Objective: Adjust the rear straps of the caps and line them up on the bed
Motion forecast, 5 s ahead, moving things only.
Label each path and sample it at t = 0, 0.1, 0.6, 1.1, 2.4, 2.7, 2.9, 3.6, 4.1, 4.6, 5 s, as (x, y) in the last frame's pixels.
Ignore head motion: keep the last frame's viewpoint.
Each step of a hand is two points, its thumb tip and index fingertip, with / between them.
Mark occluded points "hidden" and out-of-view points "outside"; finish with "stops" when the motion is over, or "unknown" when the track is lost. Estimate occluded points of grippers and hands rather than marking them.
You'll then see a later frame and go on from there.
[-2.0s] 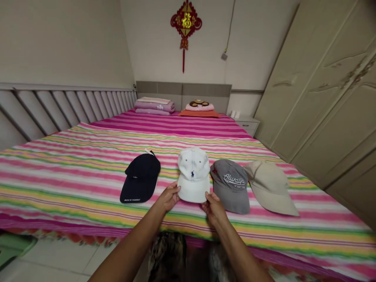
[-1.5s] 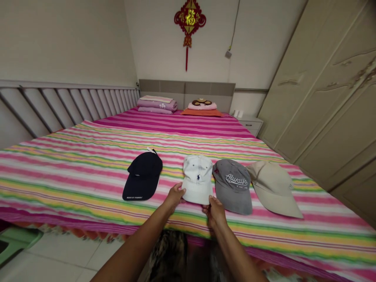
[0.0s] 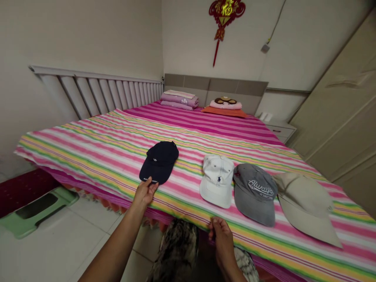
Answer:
navy cap: (160, 162) (156, 162) (156, 155) (192, 175) (211, 244) (218, 252) (222, 257) (229, 271) outside outside outside
left hand: (152, 179)/(149, 180) (151, 178)/(148, 181) (147, 170)/(145, 172) (180, 214)/(179, 203) (173, 190)/(184, 196) (174, 202)/(183, 202) (177, 213)/(188, 204) (197, 210)/(202, 202) (203, 219)/(206, 213) (205, 223)/(208, 216) (216, 225)/(216, 225)
right hand: (213, 217)/(212, 221) (213, 217)/(212, 222) (212, 219)/(211, 223) (220, 194)/(209, 181) (269, 253)/(250, 242) (260, 257)/(249, 233) (269, 264)/(258, 242) outside/(269, 269) outside/(265, 275) (284, 268)/(267, 272) (254, 238)/(244, 233)

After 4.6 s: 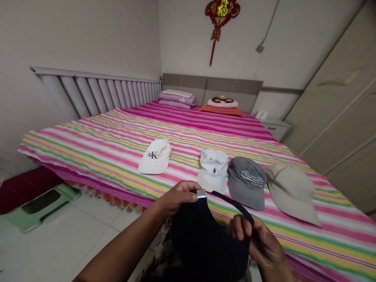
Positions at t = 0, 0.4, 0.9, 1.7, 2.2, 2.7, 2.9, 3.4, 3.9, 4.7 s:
navy cap: (209, 244) (207, 247) (207, 248) (201, 246) (199, 248) (199, 247) (198, 248) (199, 248) (197, 246) (196, 244)
left hand: (199, 198)/(202, 195) (208, 199)/(209, 201) (208, 211)/(212, 195) (201, 194)/(205, 185) (198, 193)/(202, 185) (201, 196)/(203, 187) (202, 196)/(205, 188) (203, 200)/(205, 191) (202, 200)/(202, 191) (183, 184)/(205, 194)
right hand: (261, 228)/(248, 233) (238, 206)/(231, 205) (209, 203)/(209, 197) (224, 200)/(226, 209) (213, 197)/(220, 206) (212, 195)/(217, 206) (211, 195)/(215, 206) (212, 197)/(211, 202) (211, 199)/(213, 199) (207, 200)/(212, 210)

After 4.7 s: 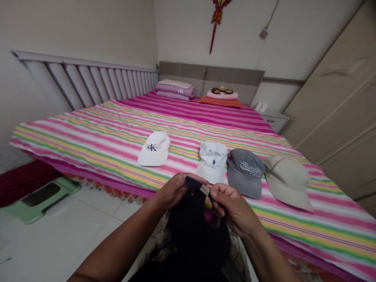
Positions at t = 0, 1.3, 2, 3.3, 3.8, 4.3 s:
navy cap: (198, 231) (201, 225) (217, 238) (199, 221) (190, 216) (187, 206)
left hand: (184, 174)/(206, 184) (193, 183)/(191, 185) (178, 182)/(197, 188) (179, 199)/(187, 186) (170, 194)/(176, 182) (170, 208)/(173, 204)
right hand: (209, 190)/(213, 199) (229, 210)/(221, 208) (252, 192)/(243, 187) (229, 180)/(199, 187) (216, 190)/(206, 192) (208, 179)/(200, 182)

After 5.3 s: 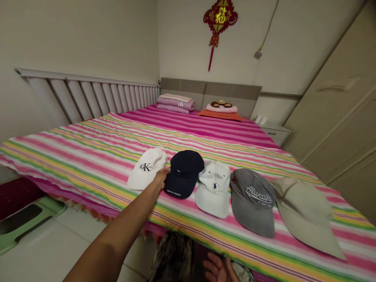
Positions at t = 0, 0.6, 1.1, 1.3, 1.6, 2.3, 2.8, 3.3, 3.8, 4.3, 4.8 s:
white CK cap: (147, 168) (147, 168) (147, 168) (146, 169) (146, 166) (213, 263) outside outside outside outside outside
left hand: (171, 169)/(172, 168) (169, 168)/(171, 169) (148, 190)/(147, 191) (142, 185)/(140, 183) (143, 193)/(141, 183) (168, 244)/(177, 238) (178, 242)/(187, 238) (174, 253)/(193, 238) (188, 250)/(193, 245) (203, 259)/(205, 244) (208, 255)/(211, 237)

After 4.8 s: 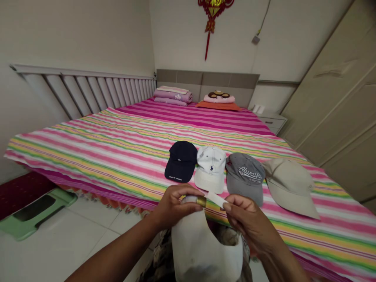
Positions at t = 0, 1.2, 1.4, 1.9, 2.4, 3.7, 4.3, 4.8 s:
white CK cap: (204, 249) (199, 247) (198, 249) (198, 250) (198, 253) (199, 256) (199, 254) (198, 238)
left hand: (203, 208)/(205, 197) (197, 201)/(198, 191) (197, 203)/(198, 192) (196, 205)/(199, 193) (198, 210)/(200, 199) (203, 219)/(206, 204) (200, 206)/(198, 212) (186, 186)/(189, 193)
right hand: (223, 201)/(226, 212) (216, 203)/(220, 211) (213, 206)/(216, 212) (214, 202)/(217, 212) (210, 205)/(212, 214) (210, 209)/(215, 218) (207, 210)/(214, 219) (222, 212)/(215, 215)

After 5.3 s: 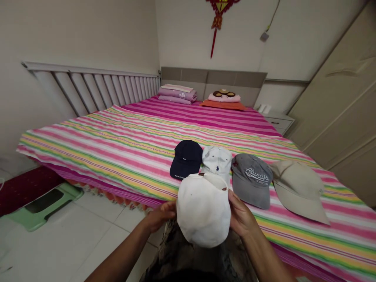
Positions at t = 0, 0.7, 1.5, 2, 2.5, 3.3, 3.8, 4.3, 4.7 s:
white CK cap: (203, 210) (155, 165) (158, 153) (157, 153) (159, 153) stops
right hand: (227, 191)/(222, 190) (210, 204)/(200, 205) (199, 199)/(195, 200) (192, 178)/(188, 181) (191, 176)/(187, 178) (195, 196)/(197, 200) (223, 215)/(228, 226) (272, 209)/(276, 193) (210, 216)/(213, 224)

